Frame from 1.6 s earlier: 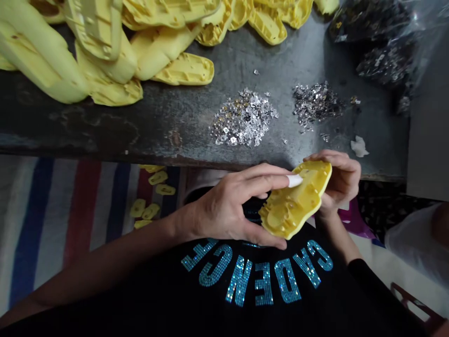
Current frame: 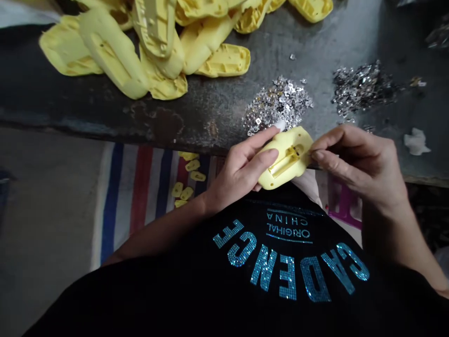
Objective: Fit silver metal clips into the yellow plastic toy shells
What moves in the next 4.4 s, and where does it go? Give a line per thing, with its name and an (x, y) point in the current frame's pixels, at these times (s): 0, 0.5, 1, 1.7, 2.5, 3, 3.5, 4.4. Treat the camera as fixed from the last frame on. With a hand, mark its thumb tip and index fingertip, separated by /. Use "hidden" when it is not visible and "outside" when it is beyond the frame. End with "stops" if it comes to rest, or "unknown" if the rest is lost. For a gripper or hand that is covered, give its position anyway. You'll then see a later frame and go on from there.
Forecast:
yellow plastic toy shell: (285, 157) (292, 170) (294, 171) (294, 166) (318, 175) (316, 177) (229, 148) (295, 154)
small silver metal clip: (309, 153) (307, 160) (306, 162) (311, 159) hidden hidden hidden hidden
left hand: (277, 152)/(280, 130) (290, 161)/(294, 137) (295, 161)/(297, 139) (294, 156)/(295, 135) (325, 217)/(319, 149) (303, 213)/(312, 181) (220, 157)/(228, 151) (295, 152)/(286, 160)
right hand: (314, 157)/(315, 156) (304, 166)/(314, 162) (303, 170)/(317, 159) (309, 162)/(319, 156) (318, 173)/(332, 143) (321, 176)/(337, 148) (305, 155)/(301, 156) (323, 162)/(317, 159)

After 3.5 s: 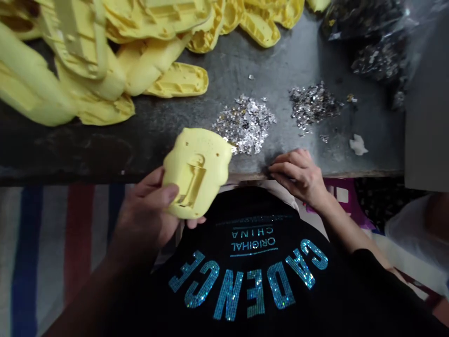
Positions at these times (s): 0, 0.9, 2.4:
yellow plastic toy shell: (197, 173) (266, 172) (267, 182)
left hand: (188, 184)/(197, 176) (267, 170)/(259, 178) (268, 172)/(264, 184)
right hand: (277, 167)/(274, 168) (292, 176)/(287, 175) (294, 182)/(278, 182)

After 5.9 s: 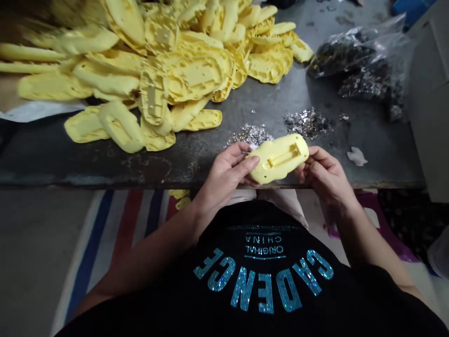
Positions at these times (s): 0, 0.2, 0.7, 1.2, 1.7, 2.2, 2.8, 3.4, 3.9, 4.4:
yellow plastic toy shell: (278, 158) (279, 174) (257, 184) (262, 183) (260, 184) (259, 183) (250, 185) (247, 186) (253, 188) (278, 212)
small silver metal clip: hidden hidden (317, 150) (312, 150) (298, 167) (290, 171) (280, 175) (279, 176) hidden hidden
left hand: (265, 158)/(256, 155) (266, 175)/(256, 165) (246, 181)/(238, 177) (252, 184)/(243, 178) (252, 182)/(246, 180) (253, 181)/(246, 180) (253, 185)/(243, 186) (250, 183)/(242, 184) (260, 200)/(248, 195) (284, 270)/(297, 188)
right hand: (305, 161)/(301, 160) (296, 177)/(295, 173) (323, 152)/(321, 150) (318, 151)/(315, 150) (300, 170)/(303, 171) (292, 174)/(291, 174) (285, 182)/(277, 183) (289, 184)/(275, 178) (277, 185)/(278, 167) (294, 194)/(297, 176)

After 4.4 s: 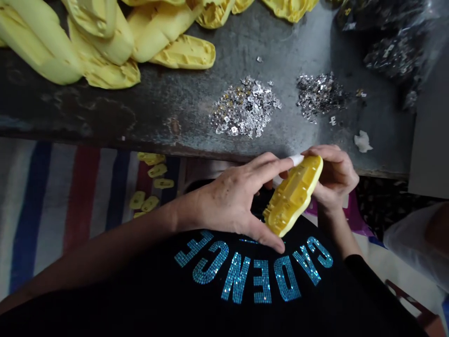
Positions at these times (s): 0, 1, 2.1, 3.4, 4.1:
yellow plastic toy shell: (293, 196) (253, 171) (224, 148) (262, 168) (264, 167)
left hand: (283, 252)/(307, 167) (268, 153)/(258, 127) (216, 146)/(219, 125) (262, 152)/(267, 143) (267, 160)/(268, 146)
right hand: (301, 175)/(312, 154) (259, 182)/(260, 151) (283, 126)/(280, 128) (281, 164)/(284, 162) (283, 160)/(280, 164)

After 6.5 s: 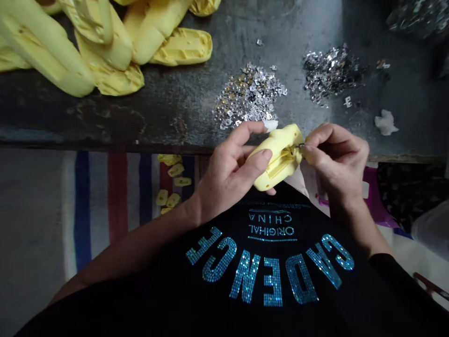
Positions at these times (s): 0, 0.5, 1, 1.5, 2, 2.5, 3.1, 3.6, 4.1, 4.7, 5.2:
yellow plastic toy shell: (276, 157) (277, 156) (308, 176) (297, 164) (225, 152) (230, 152) (238, 151) (259, 152) (265, 156) (266, 155) (274, 149)
small silver metal clip: hidden hidden hidden hidden hidden (275, 102) (292, 116) (285, 145) (281, 150) hidden hidden
left hand: (279, 151)/(274, 130) (283, 165)/(281, 133) (305, 226)/(318, 156) (292, 208)/(293, 169) (203, 155)/(201, 134) (206, 153)/(208, 134) (223, 152)/(223, 133) (250, 159)/(241, 139) (254, 172)/(245, 149) (260, 173)/(248, 151) (272, 195)/(259, 158)
right hand: (302, 143)/(309, 154) (284, 155)/(287, 122) (319, 176)/(333, 133) (301, 158)/(317, 115) (286, 104)/(281, 99) (280, 101)/(280, 104) (299, 125)/(297, 123) (285, 149)/(285, 151) (286, 158)/(280, 161) (283, 155)/(274, 160) (281, 157)/(286, 121)

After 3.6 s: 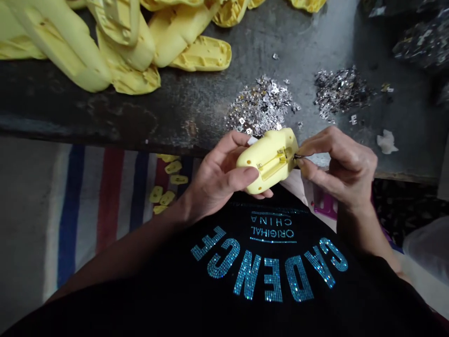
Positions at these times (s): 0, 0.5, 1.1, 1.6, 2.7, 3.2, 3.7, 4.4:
yellow plastic toy shell: (268, 160) (274, 166) (275, 165) (284, 160) (258, 156) (144, 190) hidden hidden
yellow plastic toy shell: (200, 54) (200, 54) (200, 54) (200, 54) (200, 54) (198, 54) (249, 71) (275, 147)
left hand: (265, 170)/(255, 149) (269, 184)/(260, 160) (275, 185)/(262, 162) (285, 207)/(273, 170) (246, 197)/(238, 177) (123, 195)/(101, 188) (217, 118)/(208, 89) (265, 145)/(250, 135)
right hand: (296, 162)/(296, 163) (296, 170)/(291, 173) (295, 168)/(286, 172) (292, 169)/(299, 135) (277, 160)/(283, 116) (227, 70)/(231, 76) (275, 49)/(284, 65) (358, 134)/(355, 131)

